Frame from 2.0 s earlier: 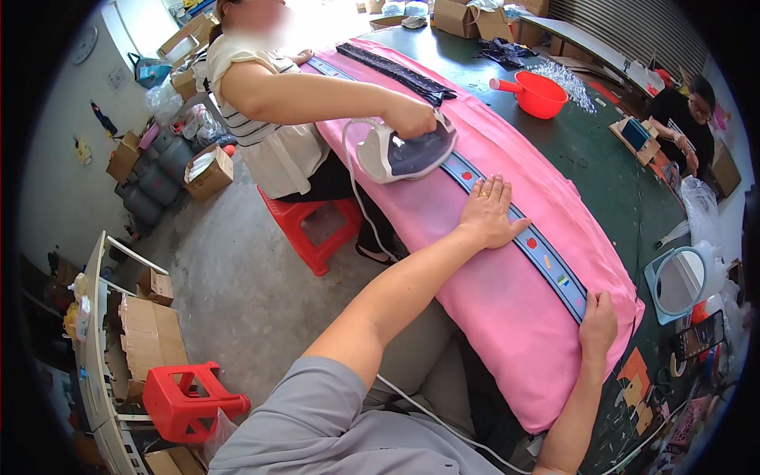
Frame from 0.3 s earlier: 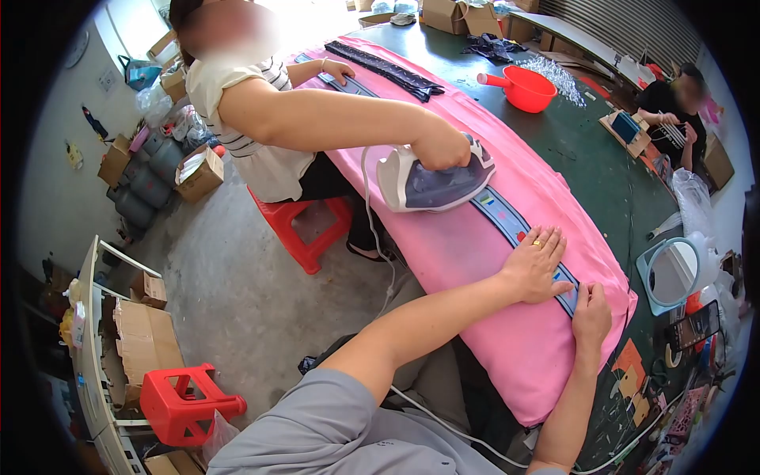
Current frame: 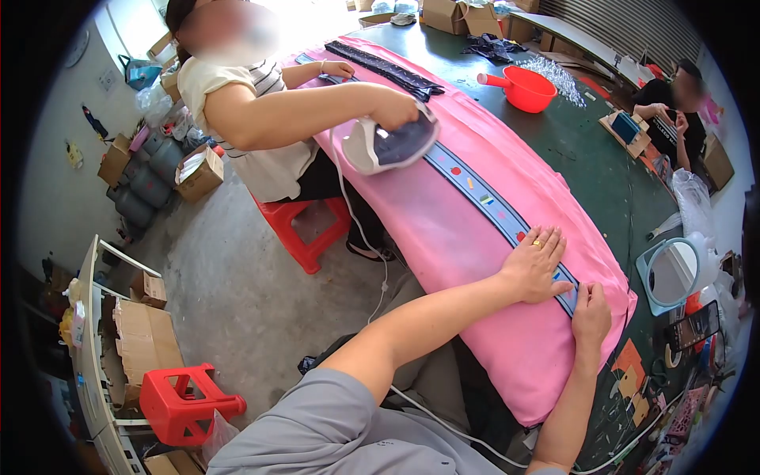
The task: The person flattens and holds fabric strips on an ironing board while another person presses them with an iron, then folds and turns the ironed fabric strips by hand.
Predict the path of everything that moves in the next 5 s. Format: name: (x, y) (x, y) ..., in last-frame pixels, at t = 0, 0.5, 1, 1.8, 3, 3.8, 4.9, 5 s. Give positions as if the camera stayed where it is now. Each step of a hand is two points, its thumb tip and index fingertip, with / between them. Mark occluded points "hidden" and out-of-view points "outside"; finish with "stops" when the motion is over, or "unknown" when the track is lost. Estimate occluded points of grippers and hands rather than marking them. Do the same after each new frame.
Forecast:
navy and light blue patterned fabric strip: hidden hidden (299, 421) (288, 442) (434, 343) (419, 268) (529, 224) (527, 215)
right hand: (585, 286)/(586, 297) (584, 287)/(585, 297) (589, 283)/(592, 291) (586, 283)/(591, 289) (534, 288)/(538, 290) (410, 343)/(407, 333) (596, 208)/(541, 187) (603, 222)/(573, 163)

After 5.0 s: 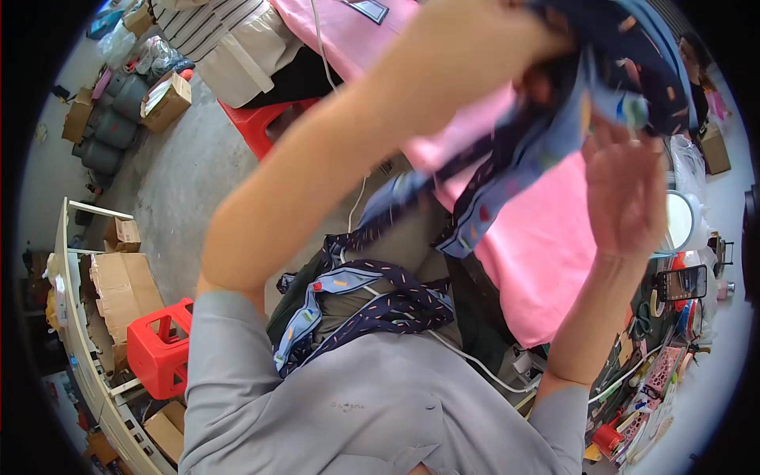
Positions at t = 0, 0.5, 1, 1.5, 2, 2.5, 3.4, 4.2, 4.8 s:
navy and light blue patterned fabric strip: (558, 113) (568, 72) (575, 93) (607, 166) (602, 147) (507, 54) (508, 82) (501, 75) (512, 89)
left hand: (547, 57)/(554, 56) outside/(638, 13) outside (545, 215)/(555, 201) (596, 124)/(620, 105) unknown
right hand: (654, 133)/(621, 70) (535, 122)/(525, 98) (613, 167)/(589, 138) (711, 185)/(704, 158) (679, 176)/(656, 159) (641, 166)/(625, 156) (577, 189)/(562, 183) (562, 192)/(555, 189) (588, 188)/(579, 190)

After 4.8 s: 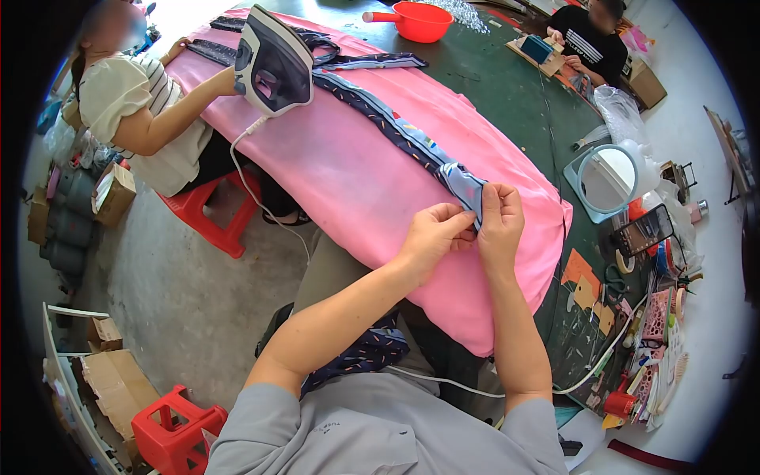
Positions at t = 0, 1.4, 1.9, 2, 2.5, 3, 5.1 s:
navy and light blue patterned fabric strip: (382, 119) (363, 107) (359, 106) (360, 105) (356, 108) (353, 103) (335, 95)
left hand: (468, 214)/(472, 218) (454, 214)/(455, 215) (427, 203)/(429, 198) stops
right hand: (490, 187)/(483, 192) (502, 191)/(498, 210) (503, 191)/(501, 212) (500, 192)/(499, 214) (502, 188)/(499, 209) (528, 188)/(524, 208) (516, 194)/(519, 213)

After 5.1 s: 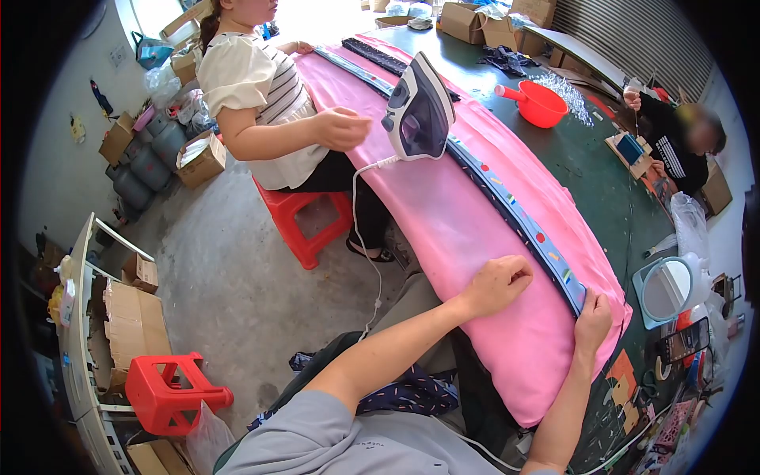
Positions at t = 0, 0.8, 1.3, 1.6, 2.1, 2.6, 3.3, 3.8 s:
navy and light blue patterned fabric strip: (465, 160) (466, 170) (455, 160) (459, 159) (459, 161) (451, 156) (443, 148) (438, 143)
left hand: (524, 280)/(526, 278) (523, 260)/(526, 257) (505, 195)/(491, 166) (506, 206)/(490, 175) stops

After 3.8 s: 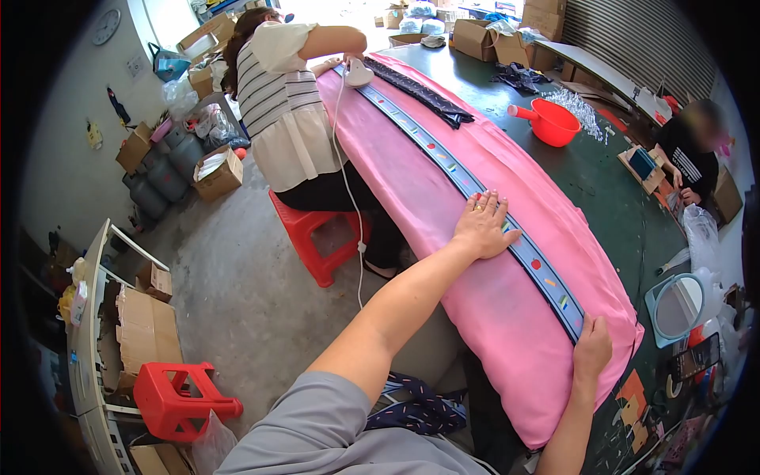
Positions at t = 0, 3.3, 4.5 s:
navy and light blue patterned fabric strip: (451, 166) (456, 174) (486, 204)

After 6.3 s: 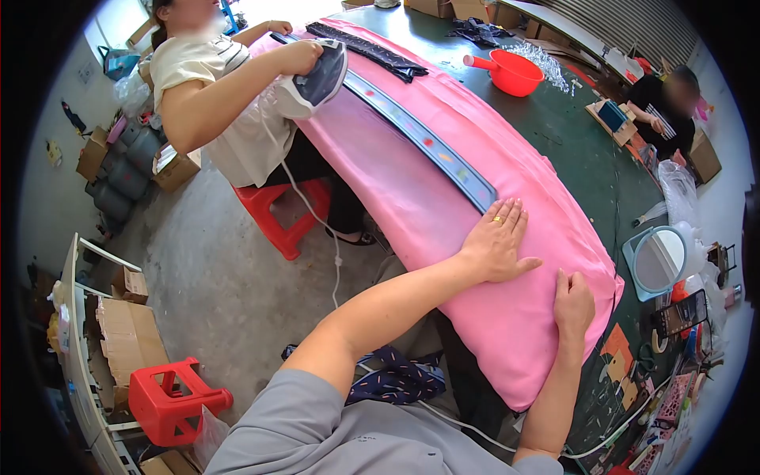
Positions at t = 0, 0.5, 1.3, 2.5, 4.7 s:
navy and light blue patterned fabric strip: (398, 378) (398, 378) (384, 363) (398, 283) hidden
left hand: (536, 258)/(522, 209) (451, 290)/(456, 284) (421, 303)/(414, 299) (431, 197)/(433, 222) unknown
right hand: (563, 272)/(568, 293) (562, 270)/(569, 292) (420, 328)/(418, 293) (546, 184)/(535, 200) unknown

